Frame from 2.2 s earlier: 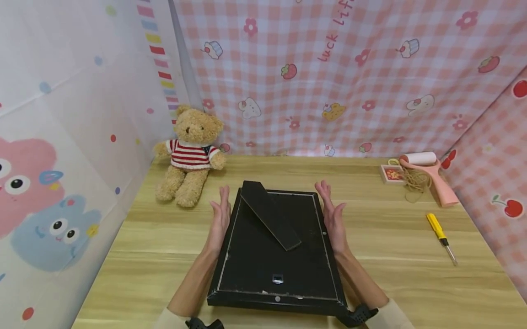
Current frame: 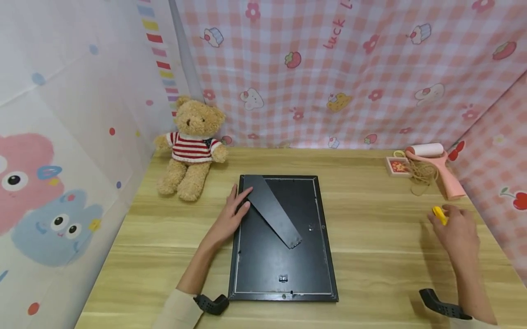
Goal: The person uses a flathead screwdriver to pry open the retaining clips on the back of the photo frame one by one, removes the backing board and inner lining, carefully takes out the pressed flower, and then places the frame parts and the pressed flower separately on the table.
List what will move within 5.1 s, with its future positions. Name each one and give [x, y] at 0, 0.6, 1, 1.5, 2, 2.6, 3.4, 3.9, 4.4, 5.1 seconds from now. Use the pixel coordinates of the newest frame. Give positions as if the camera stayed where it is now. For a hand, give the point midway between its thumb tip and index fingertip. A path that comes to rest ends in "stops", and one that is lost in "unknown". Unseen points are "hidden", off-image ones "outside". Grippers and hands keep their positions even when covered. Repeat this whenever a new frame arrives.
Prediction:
yellow-handled screwdriver: [447, 227] [437, 226] [402, 204] [340, 219] [303, 238] [277, 246] [264, 249] [257, 250] [259, 246] [245, 245]
left hand: [251, 194] [246, 203] stops
right hand: [425, 208] [427, 221] [390, 204] [333, 216] [298, 234] [273, 242] [260, 245] [253, 248] [255, 244] [241, 244]

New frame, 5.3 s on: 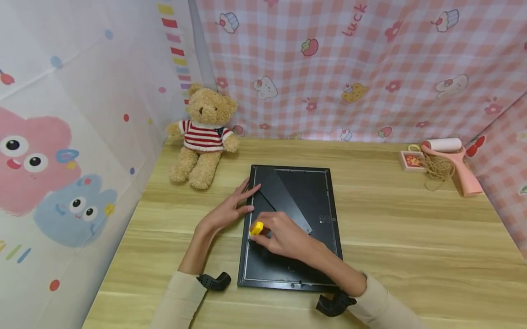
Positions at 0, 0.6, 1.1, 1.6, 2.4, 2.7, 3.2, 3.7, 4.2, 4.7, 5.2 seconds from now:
black photo frame: [291, 224] [291, 224] [291, 224] [291, 224] [291, 224] [291, 224] [294, 223] [302, 205] [307, 199] [316, 198] [318, 199]
yellow-handled screwdriver: [255, 232] [247, 232] [244, 233] [254, 221] [340, 171] [334, 171] [346, 173] [375, 190] [380, 205] [385, 223] [394, 202]
right hand: [251, 233] [246, 233] [244, 233] [252, 223] [324, 167] [321, 168] [335, 175] [363, 191] [374, 210] [375, 225] [369, 200]

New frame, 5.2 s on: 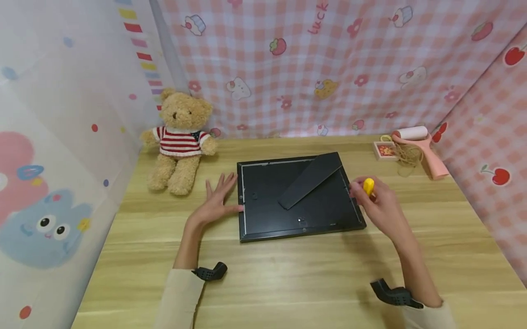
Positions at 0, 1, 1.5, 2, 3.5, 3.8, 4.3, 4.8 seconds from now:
yellow-handled screwdriver: [367, 191] [266, 190] [266, 192] [264, 194] [239, 191] [280, 164] [354, 154] [351, 160]
left hand: [243, 189] [243, 194] [243, 194] [243, 194] [243, 194] [243, 193] [247, 210] [244, 213]
right hand: [345, 191] [262, 191] [260, 192] [258, 193] [237, 192] [274, 164] [337, 153] [338, 161]

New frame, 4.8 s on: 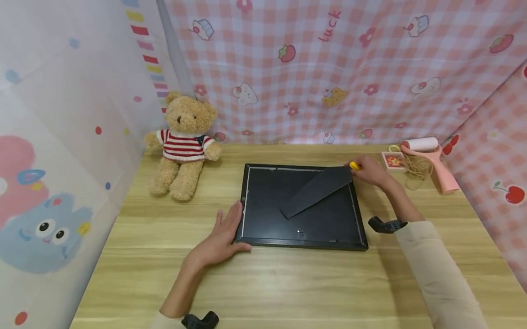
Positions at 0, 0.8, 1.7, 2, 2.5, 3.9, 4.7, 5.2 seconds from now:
yellow-handled screwdriver: [358, 169] [376, 198] [362, 246] [374, 211] [289, 214] [277, 221] [285, 223] [281, 220]
left hand: [246, 220] [237, 194] [259, 180] [263, 201] [261, 213] unknown
right hand: [344, 169] [363, 202] [348, 246] [349, 213] [288, 212] [274, 220] [281, 223] [275, 220]

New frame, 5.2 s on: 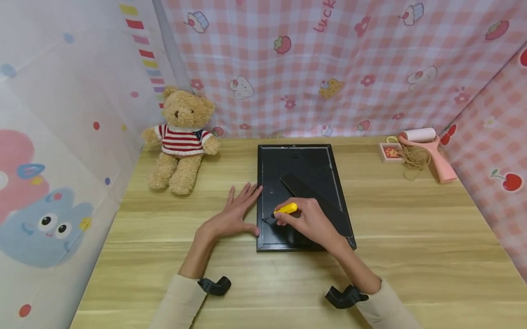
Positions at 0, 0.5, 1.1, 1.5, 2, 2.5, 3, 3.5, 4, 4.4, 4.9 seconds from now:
yellow-handled screwdriver: [279, 212] [274, 212] [285, 217] [280, 213] [270, 214] [276, 209] [275, 214] [267, 207] [323, 162] [340, 158] [349, 155]
left hand: [261, 206] [261, 206] [261, 205] [261, 205] [261, 205] [262, 206] [262, 205] [262, 206] [262, 207] [264, 229] [255, 217]
right hand: [274, 212] [269, 212] [279, 215] [274, 212] [265, 214] [269, 211] [269, 215] [263, 210] [305, 164] [325, 152] [335, 156]

